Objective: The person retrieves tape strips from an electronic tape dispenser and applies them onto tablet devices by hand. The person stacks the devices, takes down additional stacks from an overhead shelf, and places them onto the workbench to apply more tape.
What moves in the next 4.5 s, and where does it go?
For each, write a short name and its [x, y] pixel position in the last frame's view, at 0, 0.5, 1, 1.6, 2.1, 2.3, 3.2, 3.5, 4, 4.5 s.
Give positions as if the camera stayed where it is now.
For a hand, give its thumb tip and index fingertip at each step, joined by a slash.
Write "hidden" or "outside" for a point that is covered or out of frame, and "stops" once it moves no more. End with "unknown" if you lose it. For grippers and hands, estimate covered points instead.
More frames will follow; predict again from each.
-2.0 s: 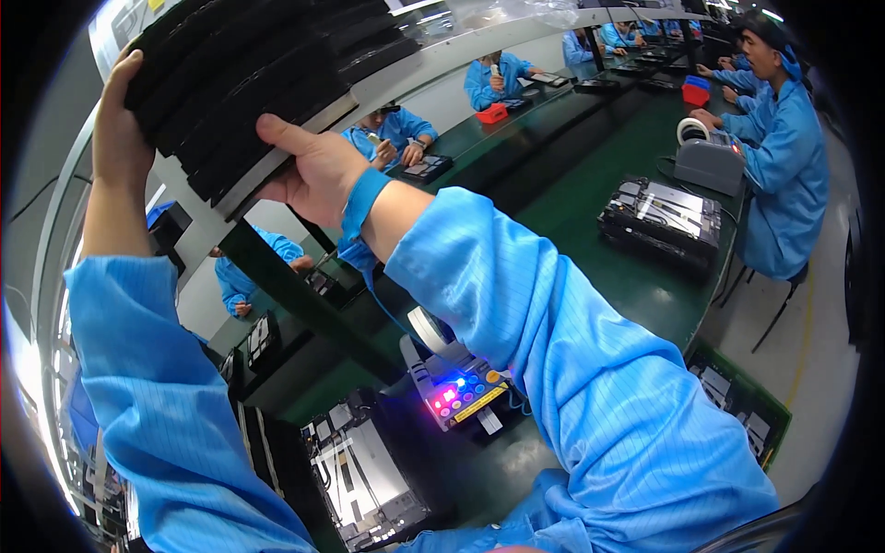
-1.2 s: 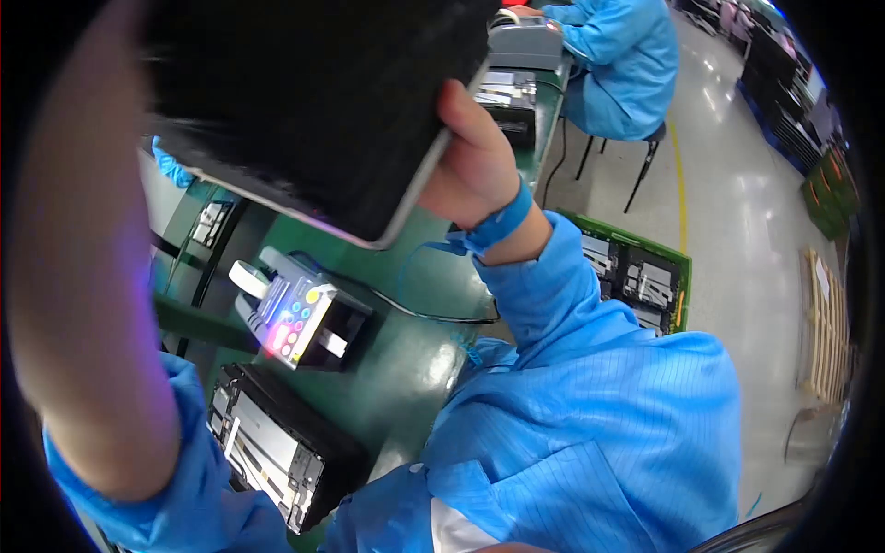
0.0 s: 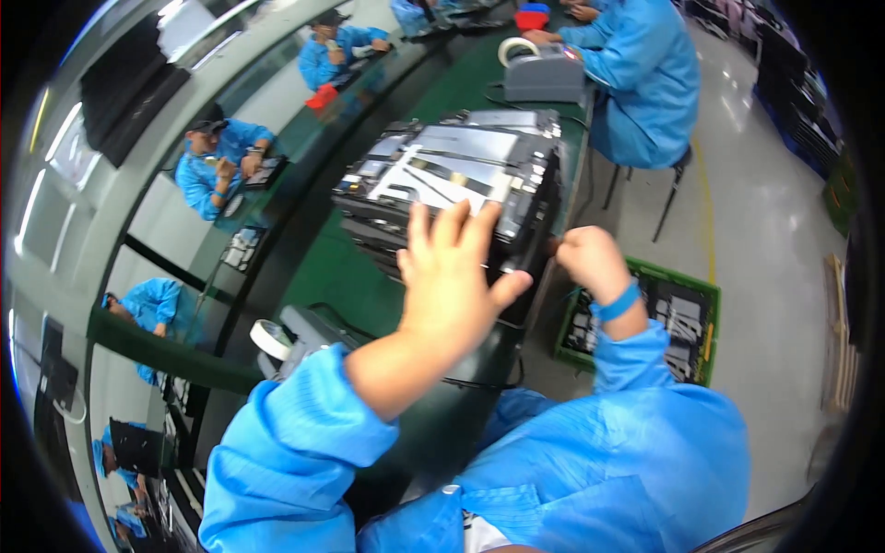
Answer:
stack of black tablets with a pale base: [449, 191] [477, 223] stops
stack of black tablets: [131, 90] [131, 90] [136, 83] [115, 75] [166, 106] [232, 175] [414, 384] [413, 406] [427, 385] [420, 146]
left hand: [509, 281]/[483, 206] [176, 136]/[157, 109] [138, 147]/[133, 142] [114, 161]/[108, 146] unknown
right hand: [545, 248]/[563, 261] [151, 295]/[172, 291] [157, 142]/[170, 149] [148, 63]/[132, 96] [164, 103]/[149, 97] [259, 127]/[220, 115] [410, 509]/[363, 467] [374, 535]/[328, 499] [379, 532]/[336, 501] [607, 245]/[549, 185]

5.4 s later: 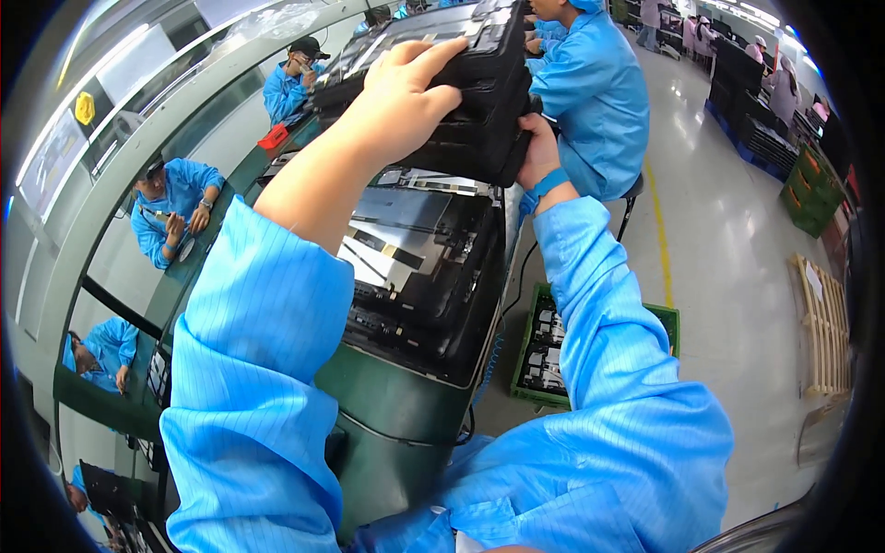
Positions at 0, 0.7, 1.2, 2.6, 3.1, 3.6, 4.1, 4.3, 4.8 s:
stack of black tablets: [436, 97] [429, 128] [427, 134] [419, 133] stops
small white tape scrap: [203, 408] [203, 408] [203, 408] [203, 408] [203, 408] [88, 238] [66, 127] hidden hidden
left hand: [451, 95]/[464, 42] [440, 127]/[453, 85] [453, 147]/[465, 104] [55, 248]/[49, 254] [64, 234]/[60, 238] [88, 264]/[70, 223] [83, 350]/[63, 295] [127, 478]/[115, 451] outside
right hand: [520, 117]/[494, 106] [507, 142]/[494, 152] [510, 142]/[507, 153] [569, 207]/[556, 200] [388, 441]/[382, 434] [294, 356]/[295, 356] [58, 149]/[62, 134] [77, 165]/[86, 158] [101, 189]/[104, 149]

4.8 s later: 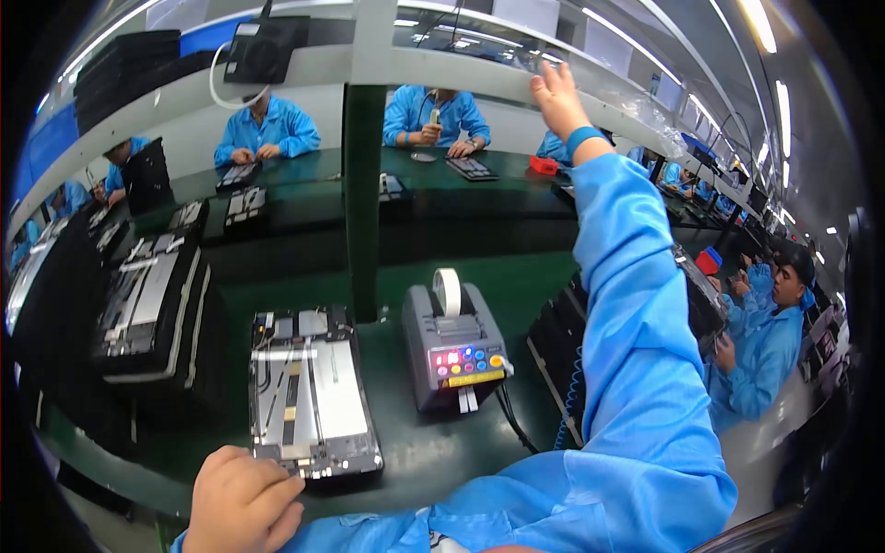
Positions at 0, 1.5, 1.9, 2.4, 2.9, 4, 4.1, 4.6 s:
open tablet with silver interior: [311, 394] [353, 446] [354, 451] [354, 451] [354, 451] [370, 456] stops
white tape strip: [463, 400] [468, 394] [421, 457] [337, 463] [312, 451] [293, 350] [297, 344] [296, 387]
white tape strip: [472, 398] [474, 394] [443, 406] [388, 425] [310, 445] [275, 343] [280, 339] [263, 354]
left hand: [297, 511]/[299, 490] [266, 459]/[290, 447] [272, 488]/[270, 453] [336, 474]/[318, 462] [332, 475]/[318, 457] [297, 416]/[293, 396] stops
right hand: [527, 76]/[545, 59] [479, 395]/[457, 404] [431, 463]/[427, 466] [352, 471]/[361, 467] [350, 456]/[335, 428] [315, 376]/[304, 347] [317, 370]/[312, 343] [307, 386]/[304, 357]

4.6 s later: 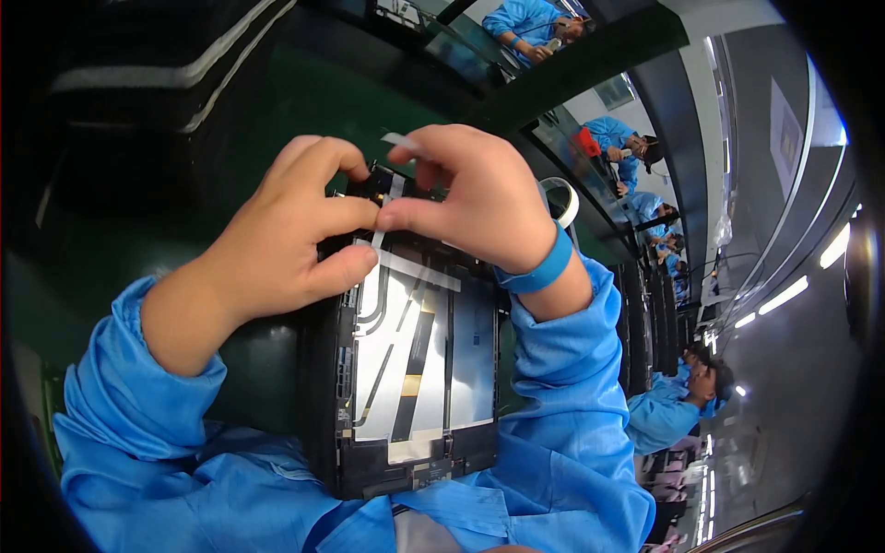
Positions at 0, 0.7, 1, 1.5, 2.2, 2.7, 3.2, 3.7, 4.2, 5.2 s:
open tablet with silver interior: [418, 339] [421, 335] [421, 333] [418, 335] [418, 338] [418, 338] [418, 338] [418, 338] [374, 342] [348, 360]
white tape strip: [386, 214] [397, 209] [396, 207] [392, 193] [394, 206] stops
white tape strip: [398, 140] [416, 174] [406, 172] [449, 237] [439, 322] [423, 364] [443, 349] hidden hidden hidden
white tape strip: hidden hidden hidden hidden hidden hidden [535, 315] [535, 315] [473, 302] [421, 218]
left hand: [361, 257]/[364, 224] [363, 262]/[370, 229] [361, 262]/[369, 230] [358, 261]/[369, 224] [384, 374]/[391, 336] [379, 385]/[392, 359] [387, 389]/[405, 347] [401, 409]/[425, 323] [472, 257]/[507, 243] [387, 267]/[414, 244]
right hand: [388, 219]/[399, 176] [407, 198]/[407, 209] [397, 202]/[411, 212] [432, 239]/[409, 214] [437, 349]/[436, 295] [430, 368]/[442, 315] [503, 386]/[520, 352] [521, 373]/[524, 369] [474, 375]/[459, 312] [445, 281]/[454, 238]

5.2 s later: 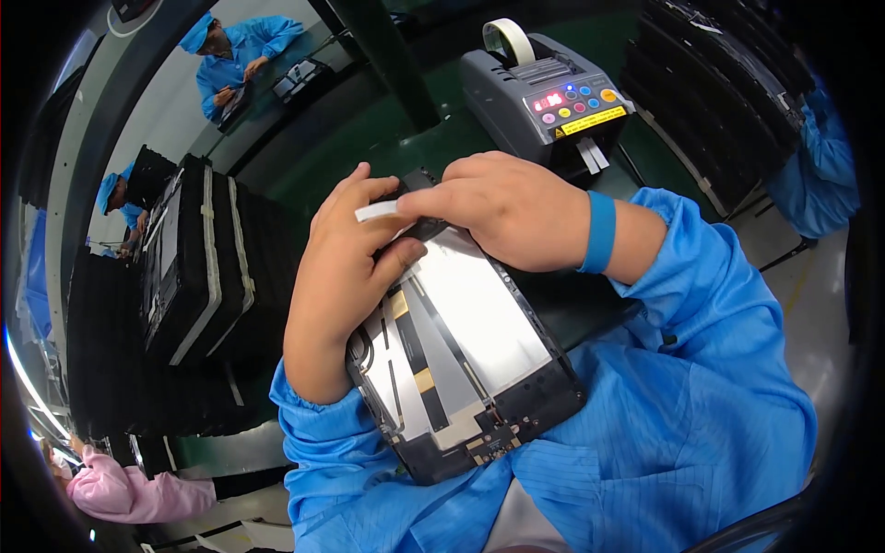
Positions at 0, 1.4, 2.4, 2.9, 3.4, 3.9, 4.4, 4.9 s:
open tablet with silver interior: [454, 329] [457, 330] [458, 322] [456, 316] [425, 327] [151, 218] [161, 245] [153, 241]
white tape strip: [376, 212] [428, 221] [427, 219] [433, 206] [396, 204] hidden hidden hidden
left hand: [412, 250]/[414, 217] [409, 244]/[412, 212] [411, 242]/[416, 208] [418, 278]/[411, 233] [478, 513]/[316, 380] [123, 355]/[101, 290] [159, 343]/[133, 340] [344, 360]/[314, 310]
right hand: [457, 218]/[408, 196] [427, 201]/[444, 196] [436, 203]/[455, 188] [435, 189]/[446, 182] [530, 390]/[500, 234] [142, 205]/[154, 180] [191, 243]/[217, 187] [606, 187]/[605, 160]

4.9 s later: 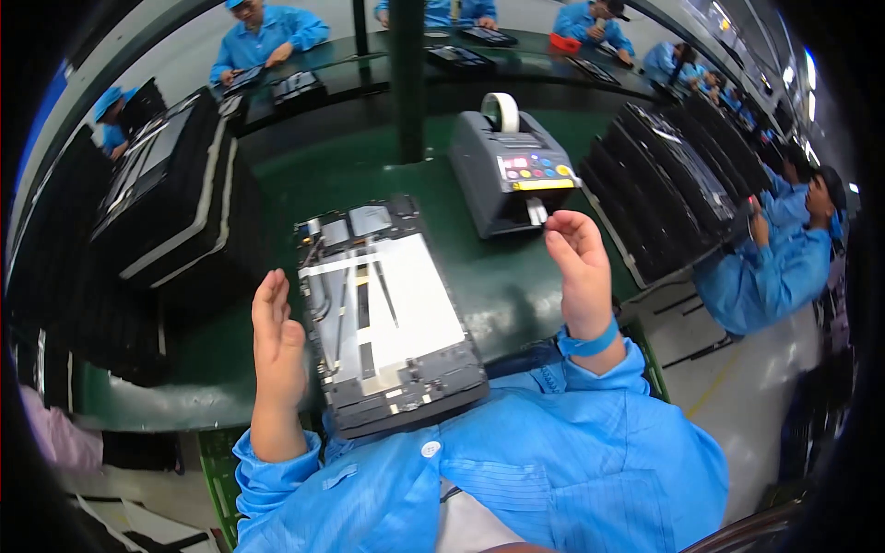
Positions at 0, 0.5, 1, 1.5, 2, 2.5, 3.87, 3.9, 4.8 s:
white tape strip: [532, 213] [539, 209] [402, 379] [326, 275] [284, 207] [286, 226] [324, 258] [324, 256] [331, 240]
white tape strip: [541, 212] [546, 209] [492, 216] [402, 230] [301, 187] [293, 201] [301, 177] [309, 179] [320, 209]
left hand: [293, 323]/[275, 276] [302, 313]/[293, 276] [416, 388]/[403, 377] [331, 305]/[324, 295] [326, 277]/[316, 273] [325, 280]/[316, 270] [323, 278]/[324, 257] stops
right hand: [544, 237]/[549, 219] [534, 211]/[524, 225] [425, 389]/[429, 381] [398, 277]/[398, 264] [326, 234]/[305, 208] [328, 236]/[304, 220] [325, 241]/[317, 217] [327, 238]/[324, 213] [326, 230]/[346, 226]

